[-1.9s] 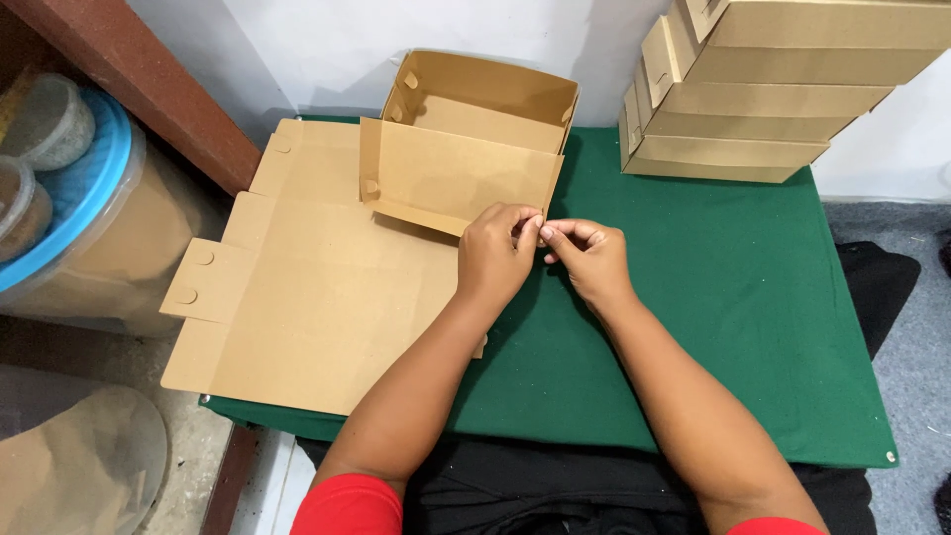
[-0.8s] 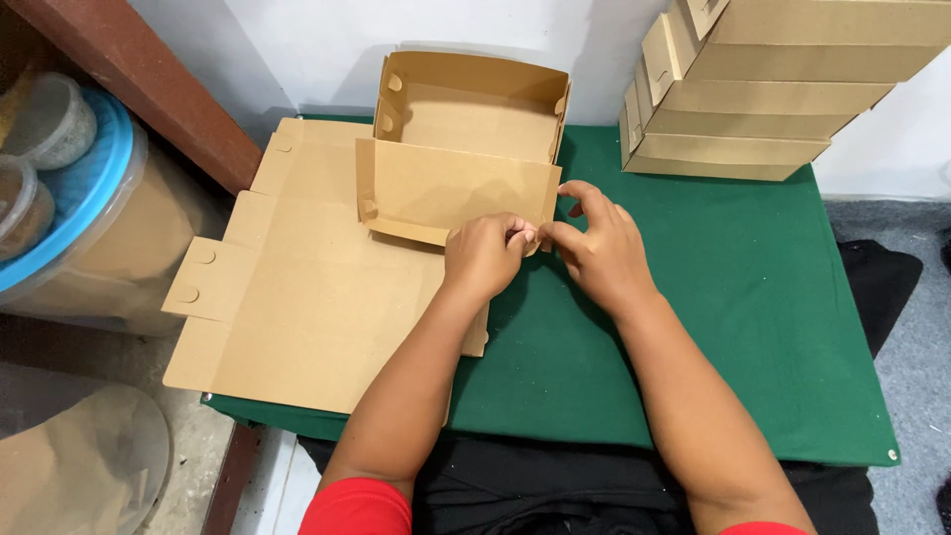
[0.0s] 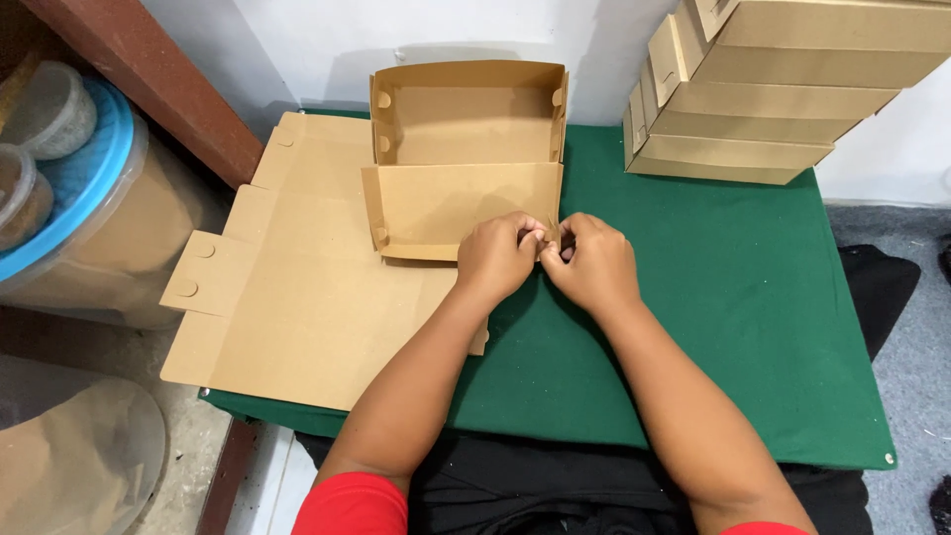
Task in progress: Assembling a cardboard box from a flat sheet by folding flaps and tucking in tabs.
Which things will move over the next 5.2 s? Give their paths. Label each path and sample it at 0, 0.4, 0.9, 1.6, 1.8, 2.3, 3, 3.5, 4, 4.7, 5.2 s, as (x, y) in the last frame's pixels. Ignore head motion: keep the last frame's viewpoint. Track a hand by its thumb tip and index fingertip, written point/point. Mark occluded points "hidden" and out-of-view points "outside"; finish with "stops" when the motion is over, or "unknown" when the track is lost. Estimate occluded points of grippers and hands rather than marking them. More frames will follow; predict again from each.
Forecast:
brown cardboard box with hinged lid: (467, 160) (466, 163) (452, 172) (455, 175) (452, 175) (450, 153) (496, 169) (502, 161) (475, 132) (521, 145) (541, 169)
left hand: (534, 236)/(540, 234) (542, 239)/(544, 238) (532, 237)/(534, 233) (545, 248)/(547, 243) (558, 247)/(552, 238) (535, 214)/(538, 214) (561, 263)/(560, 262) (489, 177)/(469, 203) (474, 175)/(451, 177) (446, 158)/(441, 130) (466, 170)/(474, 142)
right hand: (552, 249)/(563, 242) (556, 241)/(562, 238) (557, 236)/(554, 240) (560, 245)/(552, 239) (562, 242)/(554, 231) (555, 228)/(555, 190) (593, 199)/(592, 177) (598, 225)/(603, 173) (544, 258)/(588, 170) (631, 186)/(625, 156) (650, 190)/(637, 172)

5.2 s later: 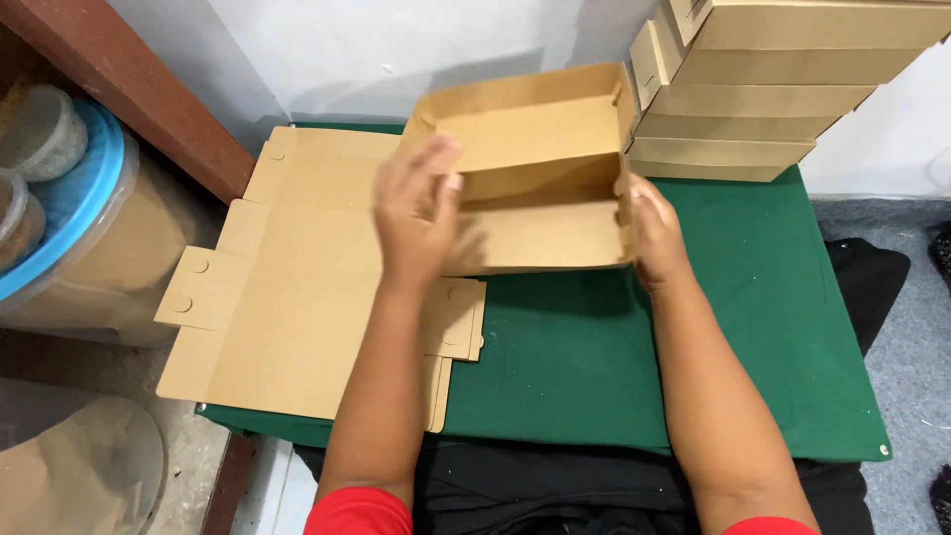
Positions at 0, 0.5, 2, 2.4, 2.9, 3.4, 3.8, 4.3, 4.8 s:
brown cardboard box with hinged lid: (528, 175) (535, 213) (538, 201) (537, 208) (533, 213) (531, 217) (529, 211) (513, 187) (512, 183)
left hand: (453, 180)/(459, 152) (402, 162)/(413, 162) (433, 185)/(430, 165) (416, 186)/(428, 167) (410, 219)/(435, 165) (451, 221)/(435, 174) (461, 273)/(436, 167) (432, 206)/(409, 201) (402, 207)/(401, 181)
right hand: (636, 192)/(623, 175) (666, 191)/(628, 195) (657, 175)/(657, 152) (666, 181)/(654, 159) (643, 198)/(641, 160) (649, 215)/(624, 182) (605, 226)/(611, 183) (578, 213)/(597, 183) (576, 219)/(594, 181)

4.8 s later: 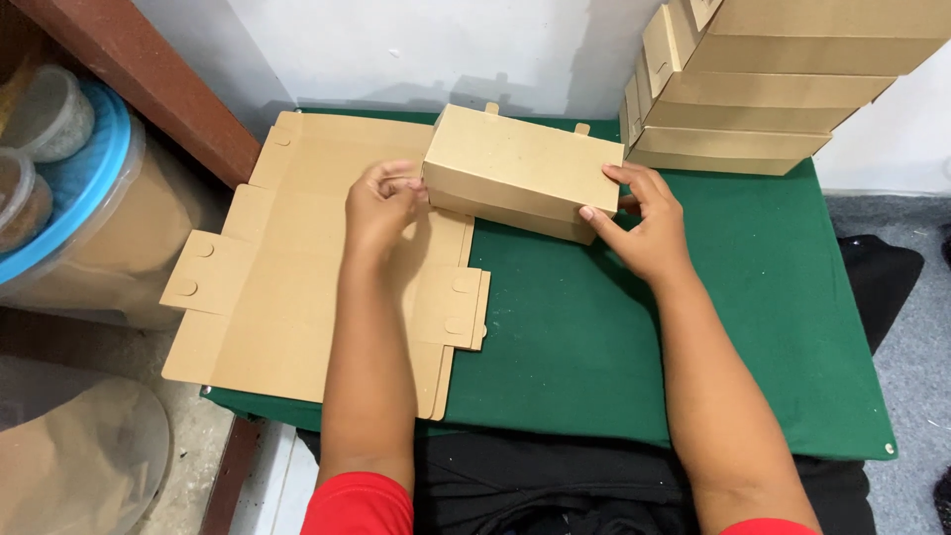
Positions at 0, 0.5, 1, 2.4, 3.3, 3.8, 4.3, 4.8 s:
brown cardboard box with hinged lid: (522, 171) (525, 173) (533, 176) (536, 185) (536, 179) (550, 190) (538, 189) (540, 189)
left hand: (409, 194)/(409, 167) (461, 173)/(437, 146) (483, 213)/(447, 135) (482, 207)/(456, 140) (481, 199)/(435, 121) (462, 174)/(435, 123) (494, 206)/(471, 151) (496, 230)/(465, 148)
right hand: (587, 208)/(605, 169) (605, 199)/(618, 162) (609, 202)/(657, 146) (594, 204)/(643, 146) (645, 179)/(656, 141) (666, 188)/(635, 141) (600, 198)/(628, 145) (588, 222)/(625, 147)

